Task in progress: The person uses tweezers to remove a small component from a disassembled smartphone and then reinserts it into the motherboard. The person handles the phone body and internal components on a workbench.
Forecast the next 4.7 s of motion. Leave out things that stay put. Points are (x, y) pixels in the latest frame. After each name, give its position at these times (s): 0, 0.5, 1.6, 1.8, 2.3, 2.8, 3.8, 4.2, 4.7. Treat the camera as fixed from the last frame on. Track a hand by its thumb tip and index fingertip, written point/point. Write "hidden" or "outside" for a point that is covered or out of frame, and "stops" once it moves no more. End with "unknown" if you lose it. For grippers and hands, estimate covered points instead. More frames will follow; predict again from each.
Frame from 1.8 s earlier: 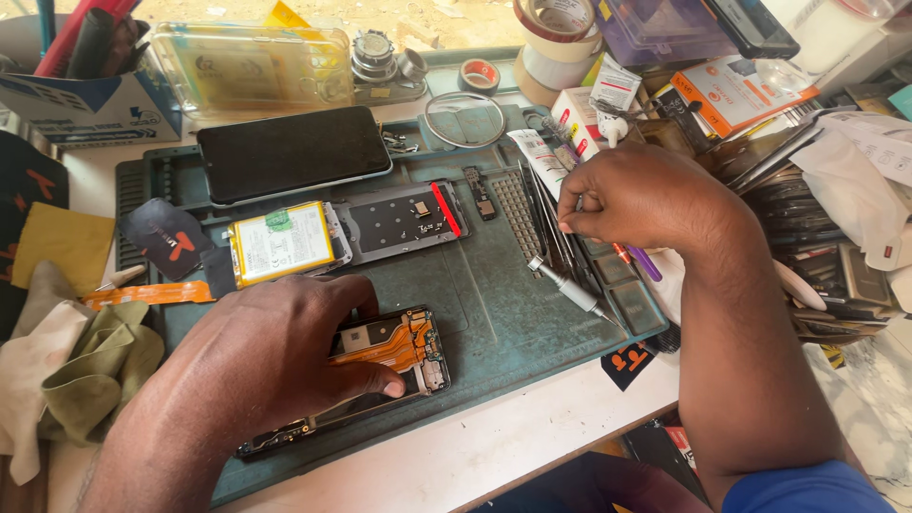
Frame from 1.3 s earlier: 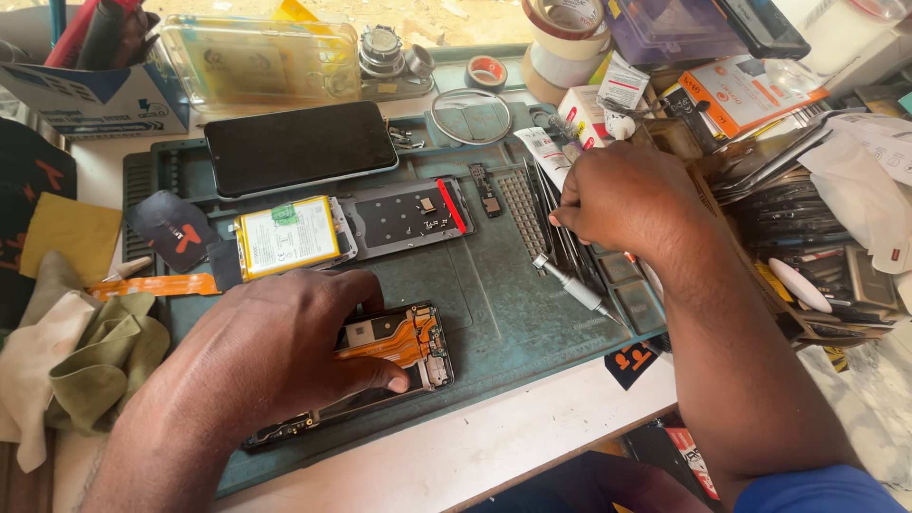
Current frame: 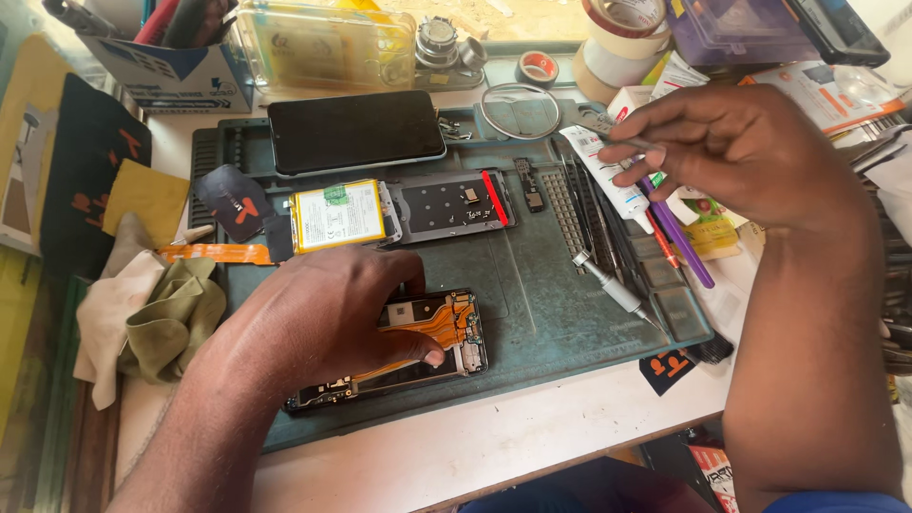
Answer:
disassembled smartphone body with orange flex cable: (385, 352) (391, 350) (403, 349) (403, 350) (397, 345) (392, 342) (394, 345) stops
silver metal tweezers: (627, 141) (564, 228) (525, 287) (525, 290) (522, 278) (523, 274) (531, 260) stops
left hand: (439, 357)/(414, 301) (432, 321)/(421, 299) (452, 332)/(420, 301) (453, 335)/(424, 298) (445, 332)/(419, 293) (450, 331)/(417, 295) (454, 292)/(406, 302) (457, 295)/(410, 309) (449, 327)/(423, 300)
right hand: (659, 153)/(627, 131) (552, 221)/(539, 220) (512, 300)/(505, 286) (511, 303)/(501, 285) (503, 296)/(498, 285) (494, 292)/(490, 287) (490, 295)/(489, 284) (483, 287)/(483, 296) (484, 285)/(479, 292)

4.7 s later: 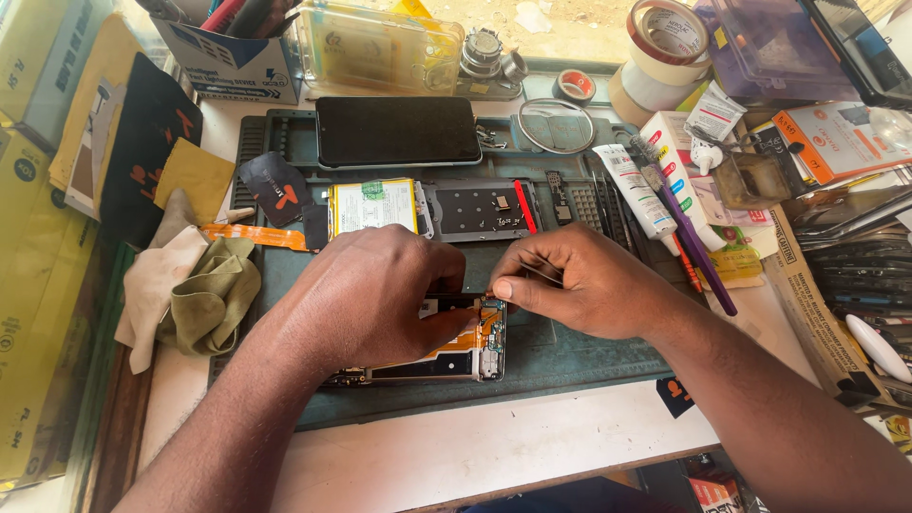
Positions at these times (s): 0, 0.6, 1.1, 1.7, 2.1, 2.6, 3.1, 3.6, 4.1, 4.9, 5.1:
disassembled smartphone body with orange flex cable: (413, 345) (416, 344) (450, 323) (455, 351) (452, 355) (472, 348) (473, 345) (508, 300) (513, 245) (516, 281) (506, 270)
silver metal tweezers: (544, 269) (545, 267) (567, 281) hidden hidden hidden hidden (630, 271) (645, 248) (580, 252) (565, 244)
left hand: (465, 329)/(442, 300) (469, 326)/(438, 306) (464, 371)/(442, 281) (458, 416)/(459, 296) (467, 399)/(485, 272) (498, 323)/(493, 274) (500, 267)/(492, 261) (446, 313)/(460, 210) (440, 251)/(448, 229) (461, 270)/(459, 183) (460, 259)/(444, 170)
right hand: (502, 292)/(496, 298) (503, 289)/(497, 296) (518, 331)/(519, 301) (539, 339)/(538, 309) (546, 337)/(559, 312) (577, 329)/(570, 307) (577, 330)/(570, 305) (592, 299)/(599, 269) (594, 276)/(619, 252) (536, 328)/(507, 249) (523, 312)/(507, 242)

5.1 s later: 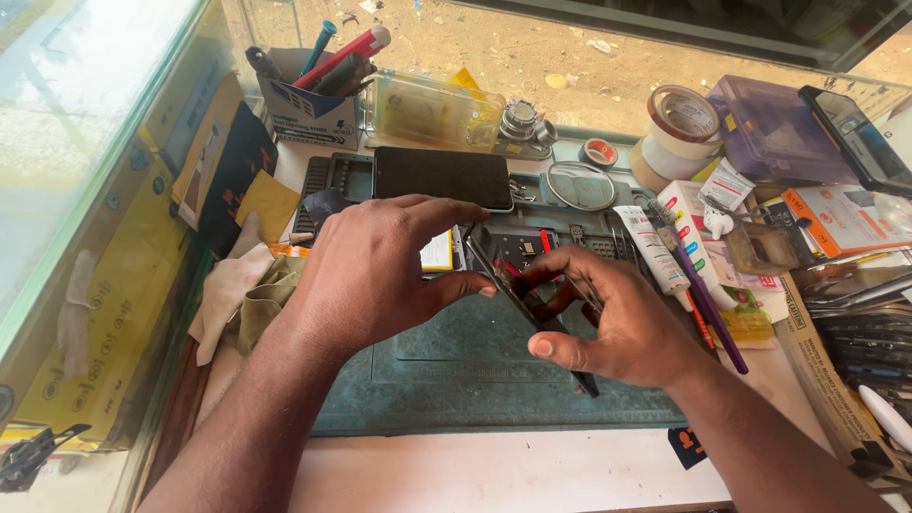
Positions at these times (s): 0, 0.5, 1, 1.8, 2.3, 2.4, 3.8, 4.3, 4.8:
disassembled smartphone body with orange flex cable: (527, 309) (528, 309) (537, 308) (544, 303) (549, 308) (549, 308) (539, 298) (529, 294) (516, 289)
left hand: (487, 295)/(478, 215) (496, 289)/(503, 198) (501, 283)/(488, 231) (517, 283)/(510, 194) (513, 286)/(502, 211) (514, 285)/(506, 207) (480, 237)/(481, 212) (475, 230)/(464, 228) (469, 222)/(459, 226)
right hand: (541, 350)/(529, 285) (539, 338)/(514, 285) (550, 330)/(513, 264) (592, 302)/(511, 284) (587, 286)/(509, 288) (587, 284)/(509, 288) (583, 261)/(501, 277) (577, 264)/(515, 288) (570, 269)/(537, 288)

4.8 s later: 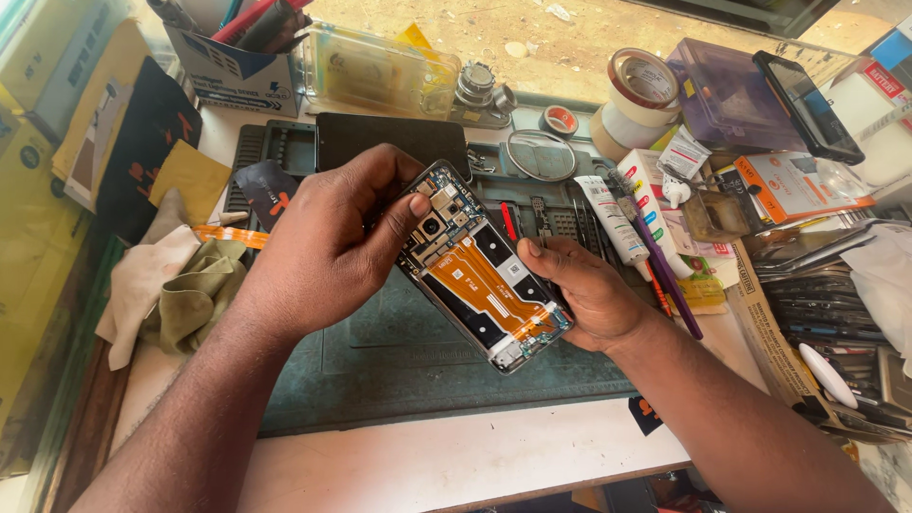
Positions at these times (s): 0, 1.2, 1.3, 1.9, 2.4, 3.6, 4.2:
disassembled smartphone body with orange flex cable: (477, 266) (472, 285) (472, 285) (463, 285) (458, 289) (451, 295) (447, 298)
left hand: (424, 196)/(415, 200) (422, 203)/(408, 196) (420, 205)/(409, 203) (415, 205)/(415, 186) (444, 219)/(415, 196) (440, 229)/(404, 217) (439, 228)/(403, 222)
right hand: (533, 243)/(499, 264) (519, 254)/(493, 274) (520, 254)/(495, 274) (510, 265)/(493, 280) (505, 272)/(483, 288) (495, 285)/(490, 313) (494, 289)/(475, 304)

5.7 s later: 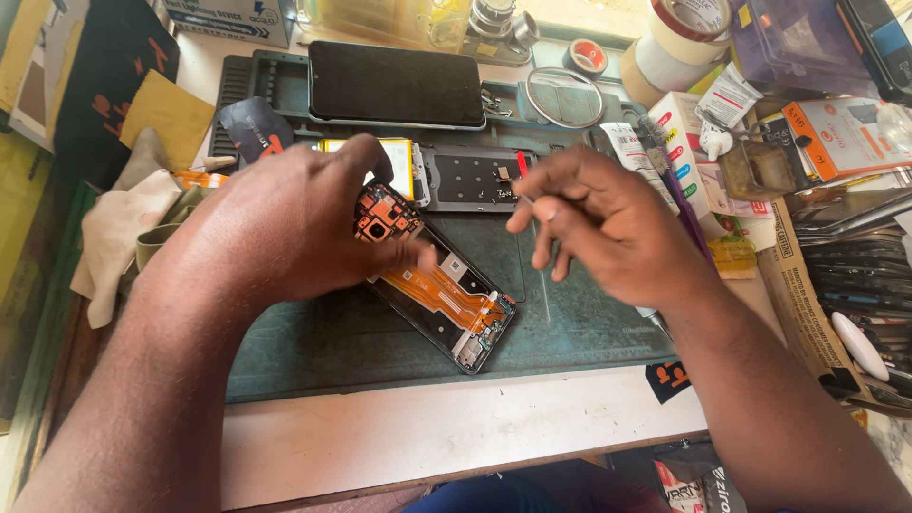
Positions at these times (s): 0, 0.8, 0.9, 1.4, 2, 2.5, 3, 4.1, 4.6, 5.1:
disassembled smartphone body with orange flex cable: (430, 275) (428, 279) (429, 280) (430, 279) (431, 280) (434, 280) (431, 281) (458, 262) (470, 266) (487, 267)
silver metal tweezers: (549, 209) (713, 176) (756, 192) (695, 199) (635, 226) (624, 235) (607, 245) (556, 249) (549, 247) (546, 251)
left hand: (418, 262)/(359, 185) (372, 328)/(357, 201) (375, 326)/(366, 192) (376, 329)/(367, 195) (377, 328)/(363, 192) (379, 328)/(388, 199) (388, 332)/(375, 201) (411, 276)/(465, 87) (444, 295)/(445, 164) (458, 267)/(429, 185)
right hand: (542, 209)/(521, 190) (626, 175)/(584, 168) (657, 177)/(614, 164) (668, 166)/(592, 197) (573, 210)/(548, 201) (560, 218)/(532, 208) (536, 230)/(516, 206) (493, 269)/(518, 252) (502, 265)/(510, 242) (512, 329)/(489, 239)

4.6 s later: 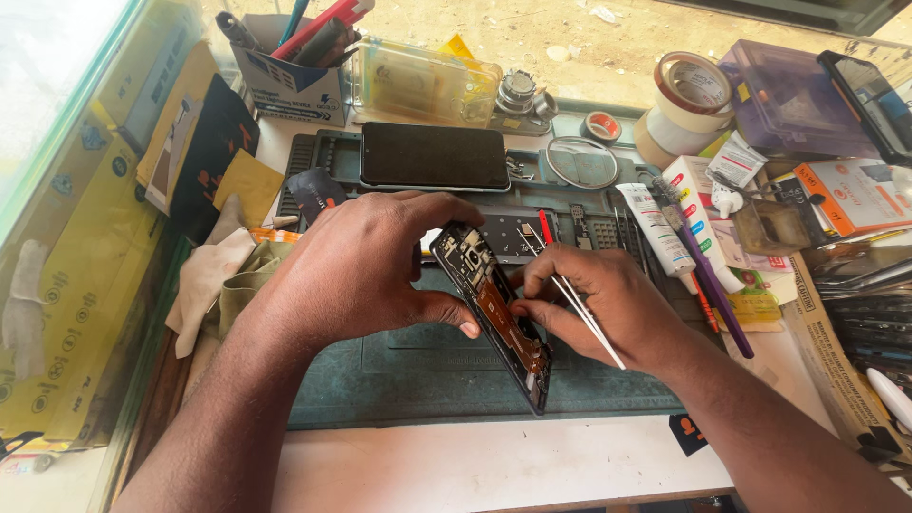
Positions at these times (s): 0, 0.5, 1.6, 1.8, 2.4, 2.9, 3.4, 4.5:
disassembled smartphone body with orange flex cable: (497, 313) (512, 314) (514, 292) (515, 293) (507, 290) (509, 288) (507, 287) (503, 294)
left hand: (472, 339)/(474, 221) (486, 314)/(460, 239) (468, 298)/(478, 206) (469, 297)/(478, 202) (452, 293)/(477, 194) (448, 337)/(469, 200) (440, 331)/(473, 195) (436, 312)/(471, 212)
right hand: (527, 313)/(535, 291) (536, 373)/(515, 288) (520, 351)/(543, 285) (523, 351)/(544, 285) (513, 357)/(538, 281) (512, 354)/(537, 277) (509, 354)/(537, 277) (514, 326)/(525, 269)

